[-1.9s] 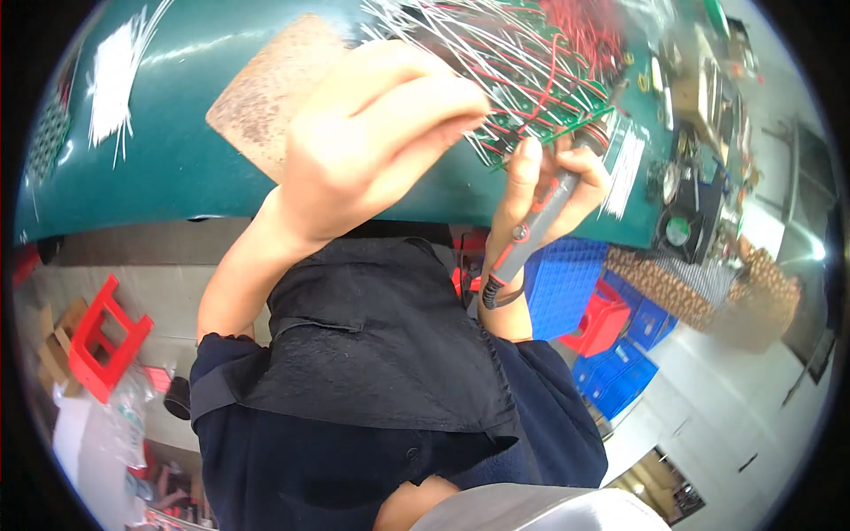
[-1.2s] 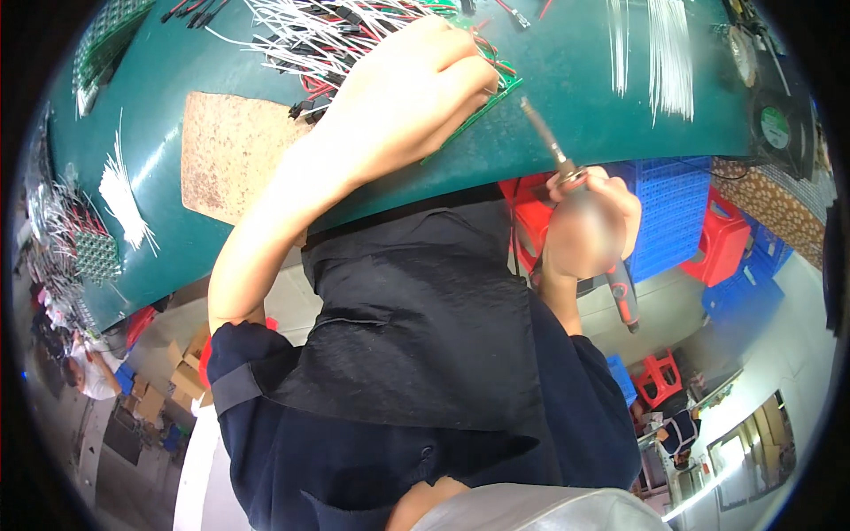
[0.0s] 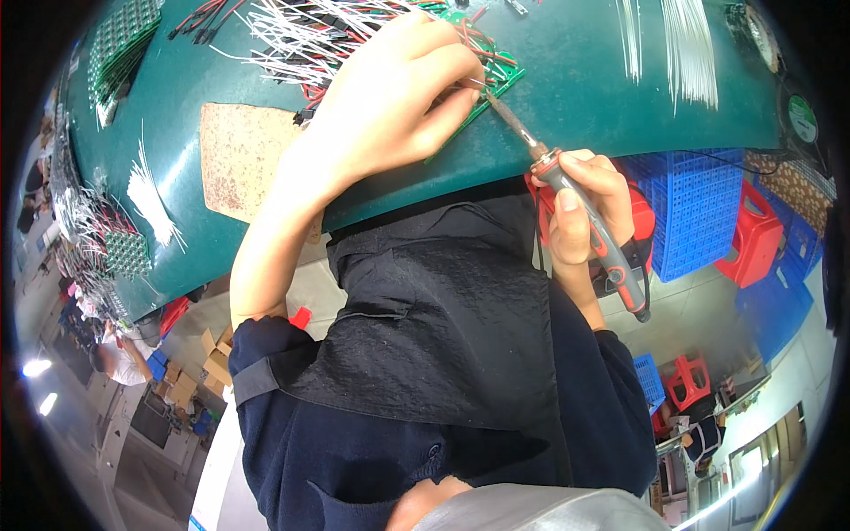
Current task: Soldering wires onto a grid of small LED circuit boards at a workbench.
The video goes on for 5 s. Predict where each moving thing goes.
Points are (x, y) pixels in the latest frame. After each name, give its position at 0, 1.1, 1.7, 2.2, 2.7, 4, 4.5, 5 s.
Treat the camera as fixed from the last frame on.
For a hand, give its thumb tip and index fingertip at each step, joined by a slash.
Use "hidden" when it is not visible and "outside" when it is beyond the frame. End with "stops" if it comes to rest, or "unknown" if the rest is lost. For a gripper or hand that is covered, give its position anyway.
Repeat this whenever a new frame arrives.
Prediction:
grey and red soldering iron: (578, 206) (584, 207) (569, 156) (254, 276) (290, 236) (287, 247) (423, 203) (793, 115)
circuit board panel with red and white wires: (432, 66) (433, 64) (371, 72) (227, 185) (243, 181) (230, 179) (83, 252) (92, 258)
left hand: (467, 93)/(466, 79) (473, 91)/(475, 77) (416, 130)/(413, 114) (251, 241)/(244, 220) (247, 235)/(239, 229) (234, 235)/(226, 223) (101, 291)/(106, 281) (196, 328)/(201, 325)
right hand: (561, 190)/(566, 157) (563, 189)/(565, 157) (516, 101)/(559, 79) (266, 207)/(236, 218) (320, 161)/(315, 164) (305, 198)/(293, 206) (421, 59)/(436, 20) (803, 149)/(792, 105)

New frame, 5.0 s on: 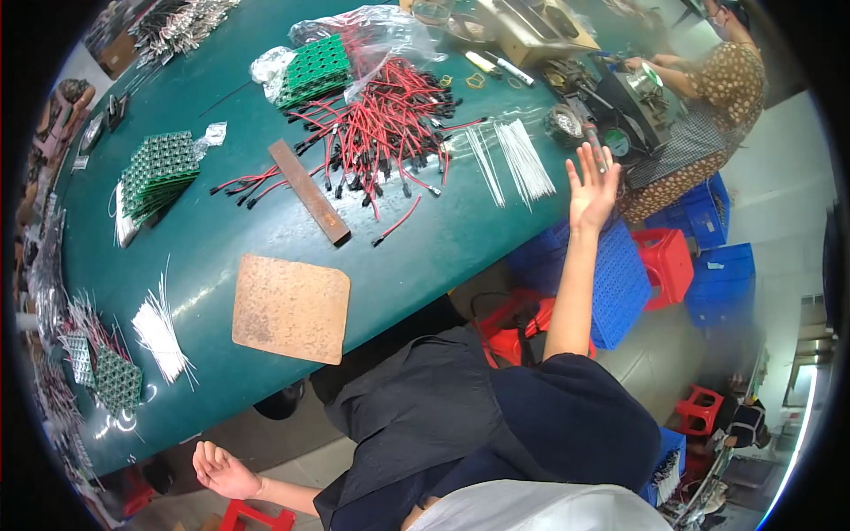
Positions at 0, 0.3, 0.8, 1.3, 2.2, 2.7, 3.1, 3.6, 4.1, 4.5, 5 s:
grey and red soldering iron: (598, 153) (588, 122) (575, 141) stops
stack of green circuit board panels: (159, 173) (159, 173) (159, 173) (159, 173) (159, 173) (159, 173) (145, 197) (175, 154) (259, 53) (318, 71) (310, 85)
green circuit board panel: (315, 66) (315, 66) (315, 66) (315, 66) (315, 66) (315, 66) (315, 66) (315, 66) (315, 66) (315, 66) (305, 41)
left hand: (200, 475)/(205, 474) (207, 474)/(210, 467) (212, 459)/(213, 451) (218, 447)/(219, 452) (200, 430)/(198, 431) (198, 445)/(187, 451) (119, 221)/(125, 226) (148, 164)/(150, 150) (224, 108)/(214, 93) (263, 203)/(262, 180) (279, 265)/(276, 236)
right hand: (617, 164)/(602, 146) (606, 137)/(597, 128) (424, 76)/(401, 66) (352, 43)/(335, 38) (330, 57)/(316, 43) (339, 78)/(327, 54) (163, 226)/(133, 169) (156, 168)/(167, 123) (282, 43)/(295, 34) (327, 44)/(367, 41) (329, 28)/(331, 22)

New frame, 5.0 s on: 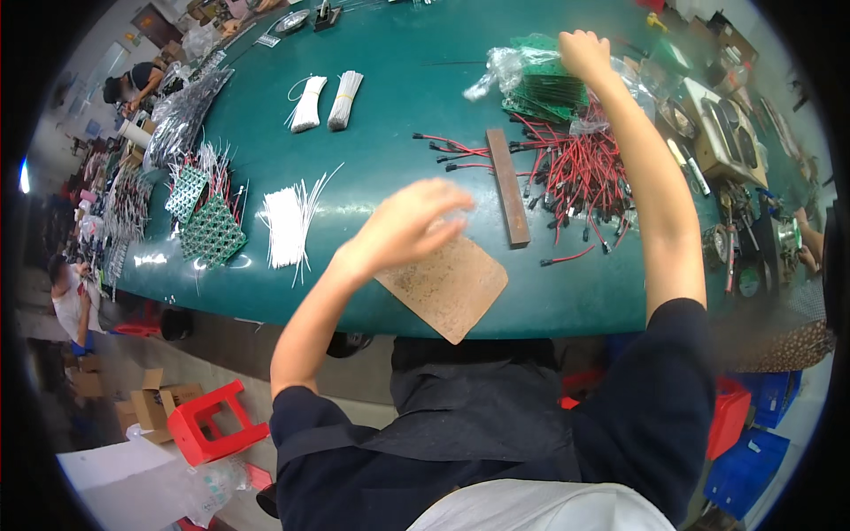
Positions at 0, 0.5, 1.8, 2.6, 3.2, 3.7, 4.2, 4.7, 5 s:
worn brown square board: (444, 279) (444, 279) (444, 279) (415, 291) (389, 105) (401, 112) stops
green circuit board panel: (542, 50) (539, 56) (555, 288) (533, 306) (441, 283) (446, 282) (444, 282) (454, 275) (445, 285)
small crumpled plastic wrapper: (478, 89) (413, 32) hidden hidden hidden hidden hidden hidden hidden
small bunch of red connector wires: (454, 150) (454, 150) (454, 150) (454, 150) (454, 150) (447, 159) (558, 129) hidden hidden
red wire with black connector: hidden hidden hidden hidden hidden hidden (427, 172) (427, 166) (414, 265)
left hand: (460, 227)/(471, 202) (455, 29)/(457, 36) outside/(499, 1) (419, 348)/(451, 323) (365, 126)/(386, 105) (446, 279)/(467, 260) (464, 299)/(477, 279) (441, 282)/(444, 258) (418, 262)/(421, 256)
right hand: (566, 51)/(569, 46) (550, 60)/(540, 34) (502, 287)/(517, 279) (573, 339)/(551, 307) (490, 270)/(486, 252) (460, 155)/(464, 148) (560, 120)/(573, 116) (440, 181)/(454, 173) (444, 273)/(460, 263)

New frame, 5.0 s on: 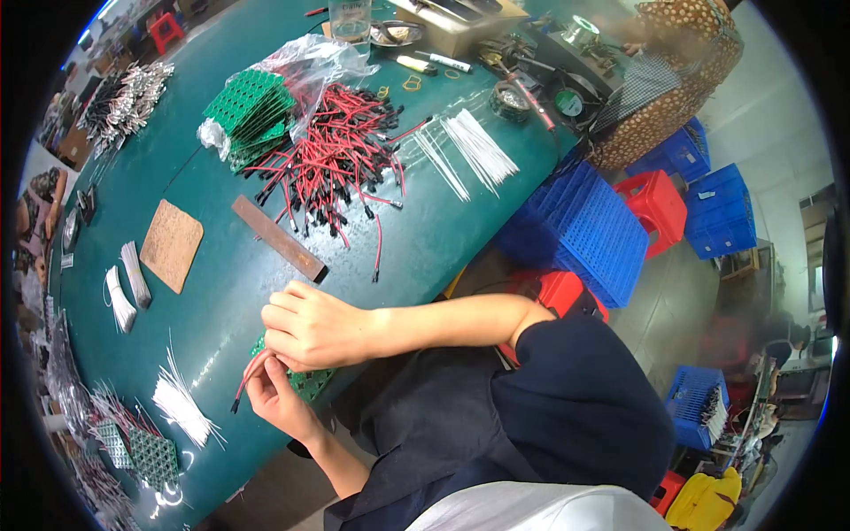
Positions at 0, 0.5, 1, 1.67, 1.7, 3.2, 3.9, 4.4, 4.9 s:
rusty metal bar: (280, 239) (280, 239) (274, 236) (280, 220) stops
red wire with black connector: (250, 374) (250, 393) (254, 403) (236, 372) (236, 370) (223, 352) (240, 352) stops
red wire with black connector: (379, 250) (379, 250) (379, 250) (392, 248) (392, 246) (246, 308) (258, 354) (267, 360) (266, 362)
red wire with black connector: hidden hidden hidden hidden hidden hidden (338, 229) (352, 218) (363, 210)
left hand: (265, 360)/(266, 351) (263, 375)/(262, 366) (263, 379)/(254, 376) (260, 355)/(253, 356) (259, 354)/(252, 356) (250, 347)/(233, 352) (304, 351)/(289, 340) (285, 344)/(277, 343) (284, 345)/(274, 343)
right hand: (283, 353)/(284, 338) (287, 372)/(289, 363) (304, 270)/(296, 237) (406, 222)/(392, 220) (407, 221)/(395, 219) (280, 320)/(280, 320) (309, 344)/(305, 336) (344, 207)/(334, 191) (378, 203)/(370, 192)

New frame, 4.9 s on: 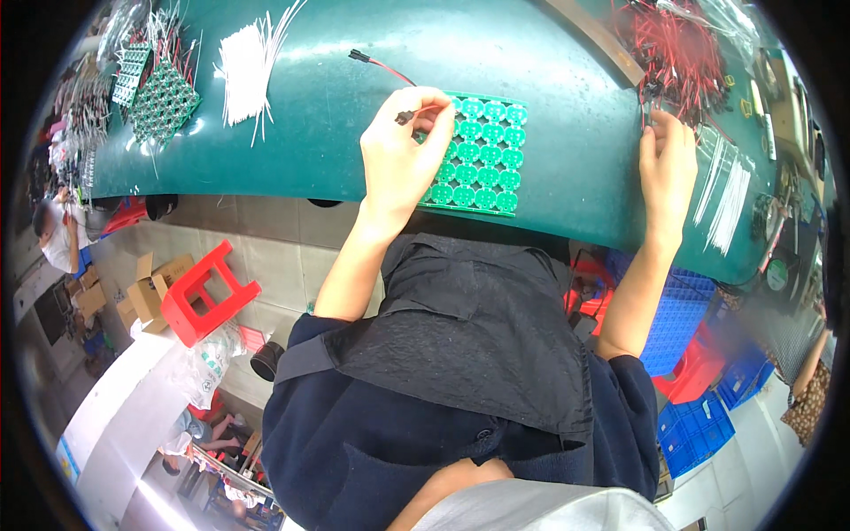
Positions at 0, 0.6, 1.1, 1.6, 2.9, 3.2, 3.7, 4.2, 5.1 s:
red wire with black connector: (425, 112) (422, 108) (386, 81) (415, 72) stops
red wire with black connector: (651, 122) (682, 143) (633, 154) (480, 142) (447, 112) (456, 111) (421, 68) (466, 61) (466, 61)
red wire with black connector: hidden hidden hidden hidden (669, 131) (681, 130) (570, 153) (456, 107) (474, 123)
left hand: (449, 112)/(443, 101) (461, 112)/(449, 97) (434, 103)/(412, 95) (459, 126)/(465, 116) (468, 110)/(463, 97) (469, 107)/(463, 98) (472, 105)/(449, 94) (494, 111)/(489, 103) (483, 110)/(486, 103)
right hand: (651, 129)/(656, 114) (676, 161)/(681, 139) (579, 174)/(572, 154) (505, 164)/(507, 142) (664, 151)/(676, 149) (673, 144)/(677, 149) (588, 174)/(594, 191) (581, 133)/(576, 124) (660, 160)/(666, 159)

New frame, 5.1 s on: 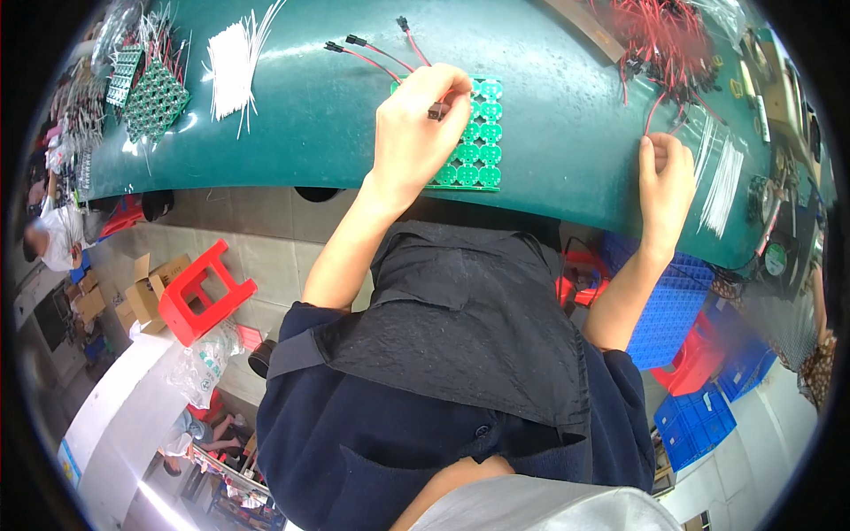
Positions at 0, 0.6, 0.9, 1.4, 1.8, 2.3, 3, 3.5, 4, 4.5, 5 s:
red wire with black connector: (448, 104) (442, 52) (448, 41) stops
red wire with black connector: (652, 117) (622, 110) (519, 145) (463, 92) (474, 94) (476, 96) (496, 67) (472, 105) (468, 111) (476, 63) (475, 42)
left hand: (460, 92)/(462, 86) (472, 91)/(453, 77) (505, 131)/(521, 116) (496, 97)/(499, 83) (496, 94)/(494, 86) (492, 95)/(493, 87) (500, 95)/(496, 89) (493, 97)/(495, 86) (487, 104)/(492, 91) (487, 87)/(477, 67) (490, 80)/(476, 76)
right hand: (646, 139)/(653, 138) (616, 140)/(620, 142) (525, 166)/(527, 169) (525, 113)/(528, 103) (570, 115)/(568, 104) (568, 115)/(565, 107) (564, 116)/(562, 108) (551, 114)/(549, 103) (545, 116)/(542, 107) (532, 107)/(532, 103) (549, 109)/(552, 98)

